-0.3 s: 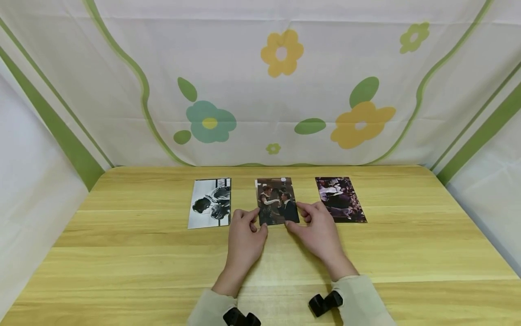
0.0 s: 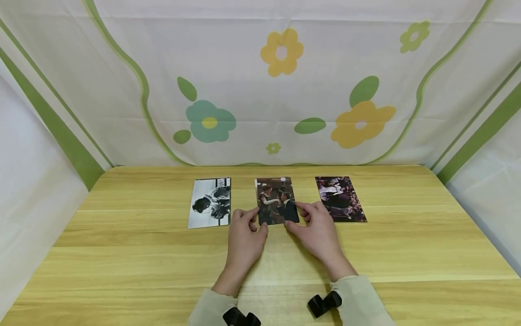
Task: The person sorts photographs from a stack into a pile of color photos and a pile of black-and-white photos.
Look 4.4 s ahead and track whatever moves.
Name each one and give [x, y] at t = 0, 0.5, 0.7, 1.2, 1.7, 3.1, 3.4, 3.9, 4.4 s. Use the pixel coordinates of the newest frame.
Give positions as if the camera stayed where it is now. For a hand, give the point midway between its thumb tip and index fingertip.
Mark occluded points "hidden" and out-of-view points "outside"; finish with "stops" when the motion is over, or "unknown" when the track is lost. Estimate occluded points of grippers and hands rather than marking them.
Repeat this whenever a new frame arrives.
dark brown color photo of two people: [277, 201] [276, 200] [277, 200] [277, 198] [278, 192] [275, 191] [275, 191] [287, 193] [321, 189]
left hand: [262, 219] [262, 217] [261, 217] [261, 217] [261, 210] [255, 205] [255, 206] [270, 206] [308, 200]
right hand: [292, 214] [290, 214] [290, 214] [293, 211] [294, 202] [292, 201] [292, 202] [307, 197] [344, 193]

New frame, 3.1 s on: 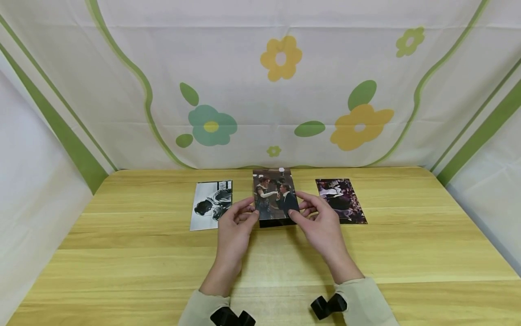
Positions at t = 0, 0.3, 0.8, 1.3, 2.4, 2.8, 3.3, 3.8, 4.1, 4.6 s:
dark brown color photo of two people: [275, 193] [275, 193] [287, 194] [321, 190] [338, 193] [338, 198] stops
left hand: [256, 207] [256, 207] [271, 208] [308, 202] [326, 204] [331, 208] [329, 211] [306, 206] [256, 207] [244, 212]
right hand: [292, 203] [293, 203] [307, 199] [344, 195] [361, 196] [362, 204] [360, 208] [345, 197] [318, 199] [308, 203]

